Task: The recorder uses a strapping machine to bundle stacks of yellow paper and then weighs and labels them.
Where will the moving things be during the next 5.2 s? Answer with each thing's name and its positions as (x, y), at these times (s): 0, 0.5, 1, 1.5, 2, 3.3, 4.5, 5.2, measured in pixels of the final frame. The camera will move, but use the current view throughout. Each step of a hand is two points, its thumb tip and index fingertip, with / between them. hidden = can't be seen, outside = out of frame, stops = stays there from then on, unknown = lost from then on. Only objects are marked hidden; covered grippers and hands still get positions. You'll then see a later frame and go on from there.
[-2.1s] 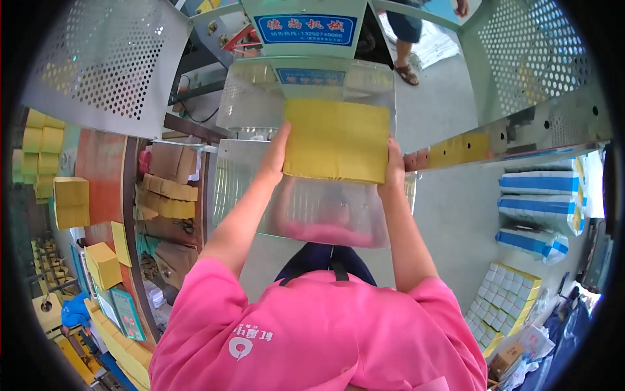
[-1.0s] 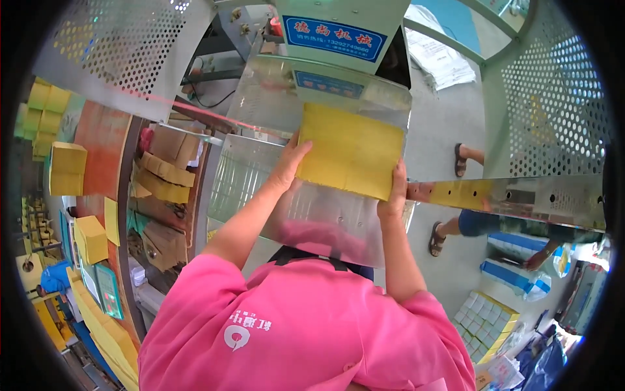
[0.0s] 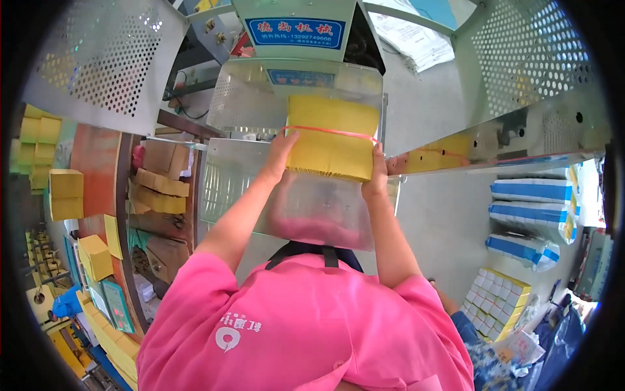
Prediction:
yellow paper stack: (332, 138) (306, 172) (310, 182) (298, 218) (281, 217) (424, 356) (481, 354) (485, 343)
left hand: (295, 133)/(297, 126) (270, 175)/(270, 170) (258, 159)/(275, 165) (244, 205)/(251, 174) (244, 202)/(249, 166) (454, 341)/(446, 335) (485, 350)/(479, 345) (485, 344)/(480, 336)
right hand: (379, 145)/(365, 138) (360, 171)/(353, 169) (362, 171)/(354, 170) (375, 211)/(379, 188) (317, 209)/(328, 183) (412, 365)/(413, 355) (486, 355)/(482, 353) (497, 339)/(496, 336)

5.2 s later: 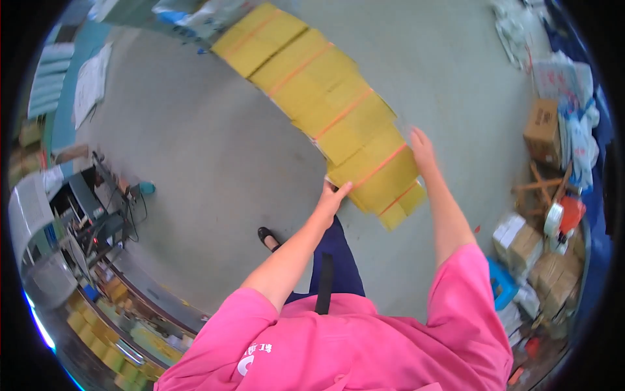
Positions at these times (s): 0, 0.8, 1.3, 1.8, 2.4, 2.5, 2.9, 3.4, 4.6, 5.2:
left hand: (352, 184)/(336, 173) (171, 292)/(174, 288) (213, 305)/(218, 303) (172, 328)/(175, 325) (124, 357)/(125, 354) (125, 358)/(126, 356) stops
right hand: (413, 133)/(412, 127) (183, 166)/(189, 160) (128, 231)/(131, 229) (130, 267)/(132, 265) (119, 324)/(122, 322) (119, 337)/(121, 337) (123, 349)/(123, 347) (126, 355)/(127, 356) stops

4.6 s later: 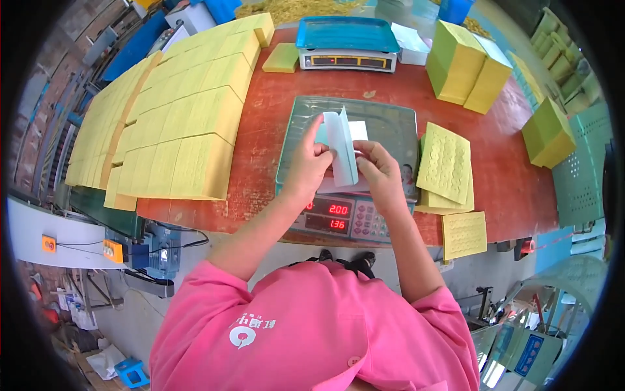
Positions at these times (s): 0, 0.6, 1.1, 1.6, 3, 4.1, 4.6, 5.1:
white paper sheet: (334, 145) (329, 139) (333, 144) (330, 137) (330, 134) (329, 136) (332, 134) (265, 174)
white paper sheet: (346, 149) (338, 148) (347, 146) (346, 137) (347, 132) (346, 133) (353, 140) (388, 144)
left hand: (332, 152)/(330, 129) (338, 143)/(338, 142) (335, 145)/(336, 140) (331, 143)/(338, 142) (337, 143)/(340, 149) (340, 142)/(340, 152) (334, 147)/(339, 148) (236, 162)/(247, 150)
right hand: (361, 160)/(354, 148) (355, 164)/(348, 152) (361, 152)/(357, 140) (350, 153)/(348, 143) (353, 147)/(353, 149) (353, 151)/(352, 155) (362, 151)/(365, 142) (417, 176)/(419, 172)

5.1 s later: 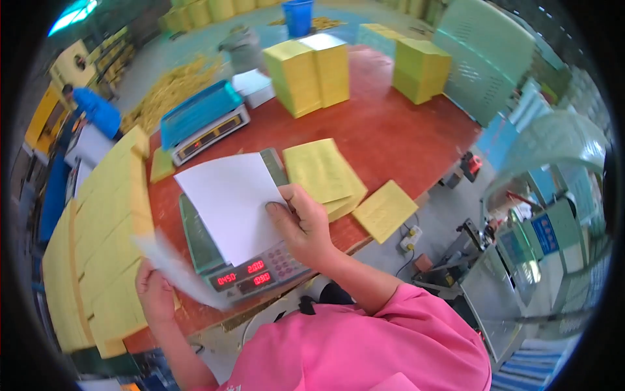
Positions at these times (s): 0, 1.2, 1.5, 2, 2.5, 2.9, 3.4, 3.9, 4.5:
yellow paper stack: (417, 74) (417, 74) (417, 74) (417, 74) (417, 74) (417, 74) (415, 82) (438, 138) (445, 150)
white paper sheet: (181, 272) (410, 42) (409, 50) (405, 52) (408, 53) (412, 54) (415, 66) (453, 124) (445, 119)
white paper sheet: (234, 203) (408, 138) (409, 138) (410, 138) (410, 139) (430, 139) (420, 107) (450, 197) (446, 201)
left hand: (158, 274)/(159, 261) (399, 41)/(400, 39) (398, 47)/(398, 45) (391, 48)/(390, 47) (395, 49)/(393, 49) (410, 39)/(403, 35) (415, 57)/(408, 56) (454, 114)/(458, 105) (451, 115)/(444, 105)
right hand: (274, 211)/(272, 207) (422, 142)/(422, 140) (422, 142)/(422, 140) (422, 142)/(422, 140) (422, 143)/(422, 141) (433, 131)/(431, 128) (432, 109)/(430, 103) (450, 186)/(451, 188) (451, 202)/(449, 193)

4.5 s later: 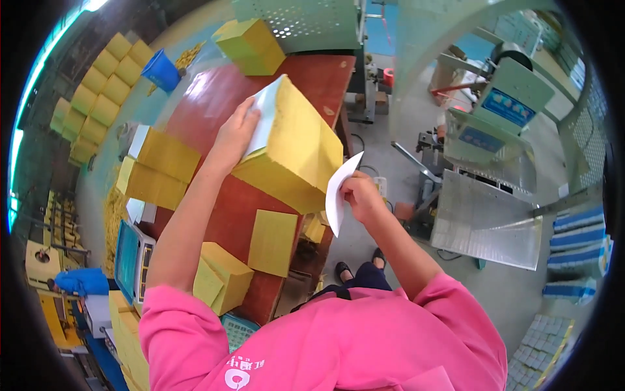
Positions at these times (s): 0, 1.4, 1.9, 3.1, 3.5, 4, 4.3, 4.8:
yellow paper stack: (291, 147) (483, 244) (485, 247) (486, 248) (493, 248) (494, 249) (492, 247) (488, 241)
white paper sheet: (261, 119) hidden hidden hidden hidden hidden hidden (459, 210)
white paper sheet: (340, 192) (510, 250) (512, 247) hidden hidden hidden hidden (521, 234)
left hand: (257, 113)/(252, 101) (460, 224)/(463, 224) (470, 225)/(465, 223) (460, 227)/(459, 228) (468, 214)/(465, 208) (472, 214)/(471, 208) (468, 215)/(467, 209) (467, 221)/(466, 225)
right hand: (345, 189)/(338, 180) (512, 256)/(511, 242) (512, 256)/(512, 243) (523, 249)/(517, 245) (526, 249)/(518, 244) (526, 249)/(518, 245) (525, 249)/(517, 245) (522, 245)/(516, 240)

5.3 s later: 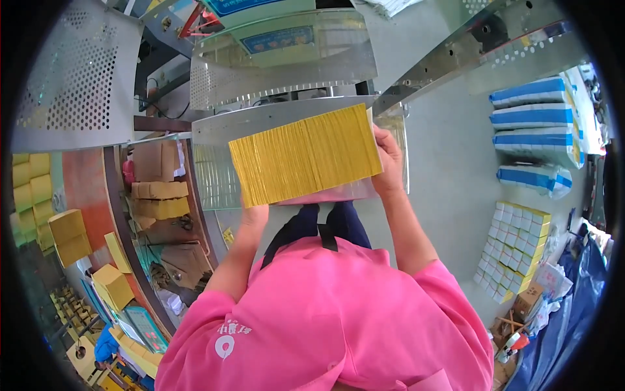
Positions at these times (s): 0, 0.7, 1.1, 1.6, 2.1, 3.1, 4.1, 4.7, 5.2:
yellow paper stack: (306, 155) (313, 165) (315, 167) (309, 96) (309, 88) (317, 84) (305, 162) (305, 156) (306, 164)
left hand: (253, 179)/(255, 166) (241, 160)/(261, 164) (247, 174)/(263, 162) (251, 101)/(266, 92) (261, 93)/(262, 80) (271, 85)/(282, 84) (259, 171)/(255, 171) (242, 137)/(265, 140) (232, 145)/(249, 145)
right hand: (369, 146)/(365, 132) (370, 137)/(361, 134) (384, 149)/(370, 137) (373, 85)/(360, 73) (367, 81)/(358, 68) (369, 80)/(353, 80) (364, 159)/(364, 160) (359, 144)/(353, 142) (372, 156)/(368, 151)

